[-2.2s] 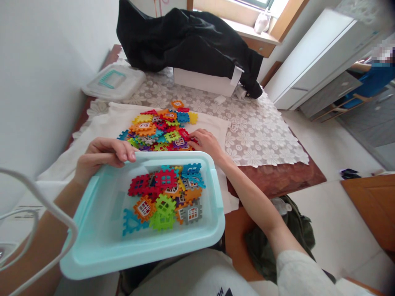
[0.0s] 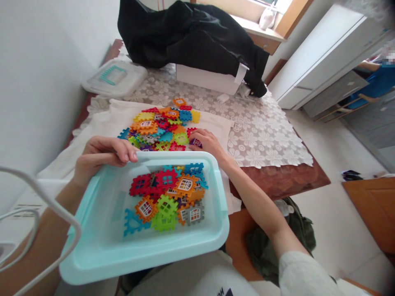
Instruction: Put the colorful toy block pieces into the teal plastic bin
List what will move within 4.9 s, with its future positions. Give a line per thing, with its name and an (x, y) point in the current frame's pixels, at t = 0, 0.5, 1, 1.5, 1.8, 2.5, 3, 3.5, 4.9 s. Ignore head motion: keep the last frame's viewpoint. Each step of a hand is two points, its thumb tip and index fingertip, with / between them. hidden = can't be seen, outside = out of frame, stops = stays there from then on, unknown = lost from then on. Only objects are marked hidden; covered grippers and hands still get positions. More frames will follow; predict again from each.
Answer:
purple window block: (196, 143) (196, 148) (196, 176) (196, 176) (196, 176) (196, 176) (196, 176) (196, 176) hidden
red square block: (192, 132) (193, 134) (193, 136) (196, 139) (199, 135) (195, 166) stops
green window block: hidden hidden (183, 141) (183, 141) (183, 141) (183, 141) (184, 135) (188, 139) (193, 183)
left hand: (127, 161)/(123, 163) (127, 162)/(125, 162) (126, 162)/(125, 162) (127, 162)/(124, 162) (128, 161)/(123, 161) (127, 162)/(125, 162) (128, 161)/(126, 162) (128, 161)/(126, 162) (109, 134)/(116, 134)
right hand: (188, 147)/(186, 144) (207, 151)/(197, 142) (185, 148)/(184, 143) (191, 144)/(188, 142) (197, 140)/(191, 137) (205, 160)/(186, 152) (184, 152)/(179, 138) (186, 143)/(187, 138) (191, 110)/(193, 104)

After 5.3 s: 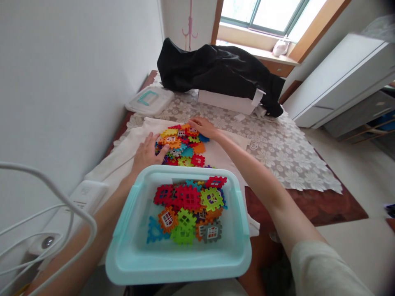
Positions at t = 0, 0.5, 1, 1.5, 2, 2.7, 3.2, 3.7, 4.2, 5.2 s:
pile of colorful toy blocks: (181, 146) (194, 145) (196, 149) (199, 150) (200, 149) (202, 151) (201, 150) stops
purple window block: hidden hidden hidden hidden hidden hidden hidden (169, 149) (171, 139) (167, 192)
green square block: hidden hidden hidden hidden hidden hidden hidden (217, 150) (220, 151) (231, 159)
left hand: (169, 146)/(162, 135) (184, 137)/(181, 129) (186, 138)/(186, 131) (197, 145)/(194, 135) (187, 148)/(186, 138) (185, 147)/(185, 145) (191, 154)/(187, 146) (182, 148)/(178, 141) (170, 136)/(164, 131) (178, 145)/(175, 143)
right hand: (186, 122)/(188, 126) (206, 130)/(206, 122) (209, 141)/(208, 136) (209, 147)/(209, 139) (219, 143)/(215, 142) (223, 143)/(224, 137) (221, 144)/(216, 145) (217, 145)/(218, 148) (218, 145)/(222, 148) (232, 152)/(230, 151)

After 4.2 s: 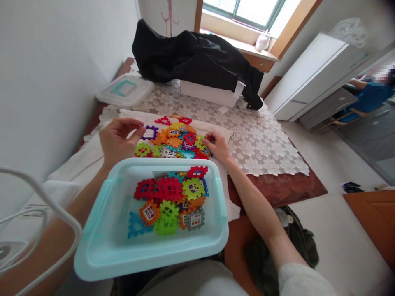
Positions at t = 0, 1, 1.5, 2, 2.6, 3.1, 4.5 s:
purple window block: (149, 132) (146, 187) stops
green square block: (202, 144) (208, 148) (200, 169) stops
red square block: hidden (191, 138) (191, 138) (191, 138) (200, 135) (182, 179) hidden
left hand: (148, 129)/(140, 124) (157, 138)/(155, 137) (162, 148)/(161, 148) (146, 129)/(153, 135) (145, 165)/(161, 160) stops
right hand: (200, 138)/(205, 141) (209, 142)/(210, 143) (203, 158)/(196, 161) (193, 150)/(193, 137) (201, 136)/(203, 138) (195, 141)/(193, 140) (211, 137)/(207, 139)

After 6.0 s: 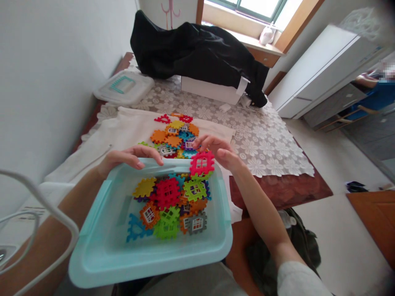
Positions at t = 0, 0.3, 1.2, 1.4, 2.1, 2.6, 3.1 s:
red square block: (202, 163) (158, 195) (158, 195) hidden hidden hidden hidden
light blue square block: (189, 154) (189, 154) (189, 154) (193, 151) (210, 141) (142, 189) (142, 189)
red square block: hidden hidden hidden hidden (195, 150) (196, 152) (164, 227)
right hand: (218, 146)/(203, 149) (190, 151)/(189, 141) (199, 142)/(190, 144) (188, 155)/(185, 144) (211, 135)/(209, 137) (188, 154)/(186, 151) (195, 150)/(191, 140)

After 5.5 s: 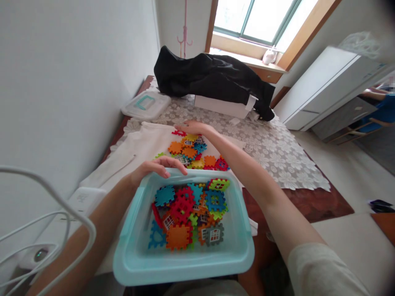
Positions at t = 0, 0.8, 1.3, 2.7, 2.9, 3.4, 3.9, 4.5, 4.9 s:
red triangle block: (179, 132) (196, 132) hidden hidden hidden hidden hidden hidden hidden
light blue square block: hidden hidden hidden (224, 152) (224, 144) (185, 201) stops
right hand: (173, 130)/(184, 126) (191, 133)/(187, 132) (212, 151)/(216, 144) (217, 157)/(219, 148) (219, 152)/(220, 140) (220, 147)/(210, 152) (211, 158)/(211, 152) (211, 168)/(207, 161) (213, 163)/(209, 156)

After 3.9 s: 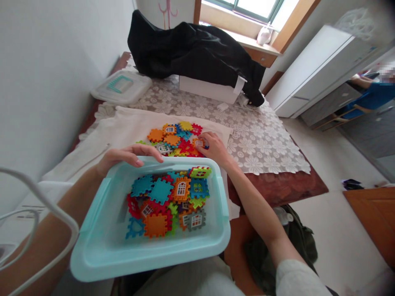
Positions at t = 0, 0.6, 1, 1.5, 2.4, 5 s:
orange arched window block: (199, 143) (200, 150) (203, 147) (203, 145) (205, 134) (203, 187)
red square block: hidden hidden hidden hidden (189, 150) (204, 143)
right hand: (197, 146)/(196, 140) (195, 156)/(192, 150) (198, 151)/(194, 144) (197, 147)/(195, 139) (201, 138)/(202, 127) (212, 155)/(191, 135)

